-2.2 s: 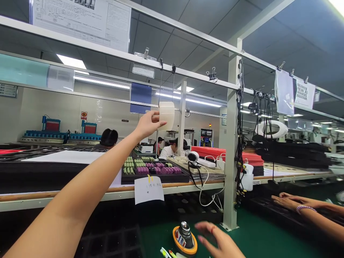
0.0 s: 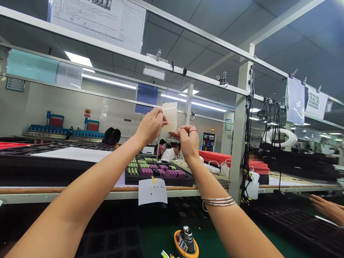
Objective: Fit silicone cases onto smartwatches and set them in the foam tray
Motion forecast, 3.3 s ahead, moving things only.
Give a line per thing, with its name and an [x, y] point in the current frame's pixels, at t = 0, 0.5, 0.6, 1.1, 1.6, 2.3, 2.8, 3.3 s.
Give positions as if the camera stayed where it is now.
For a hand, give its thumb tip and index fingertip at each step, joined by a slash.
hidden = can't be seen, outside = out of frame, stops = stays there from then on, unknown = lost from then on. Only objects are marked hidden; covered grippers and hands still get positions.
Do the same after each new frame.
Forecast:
roll of clear plastic film: [169, 118] [176, 117] [176, 118] [172, 120] [178, 120] [176, 121] stops
piece of clear film: hidden [174, 131] [175, 132] [170, 162] [173, 173] [171, 172] [171, 175] [160, 177]
slim white cutter tool: hidden hidden hidden outside [190, 257] [212, 199] [183, 176] [189, 184]
left hand: [165, 121]/[166, 123] [172, 130]/[165, 127] [173, 129]/[167, 132] [172, 172]/[169, 171] [171, 178]/[170, 177] [167, 175]/[167, 177] [168, 176]/[166, 178] [159, 178]/[157, 180]
right hand: [174, 123]/[177, 128] [174, 129]/[175, 132] [174, 134]/[175, 136] [170, 170]/[171, 170] [187, 243]/[190, 247] [219, 216]/[209, 211] [189, 177]/[200, 183] [194, 185]/[205, 196]

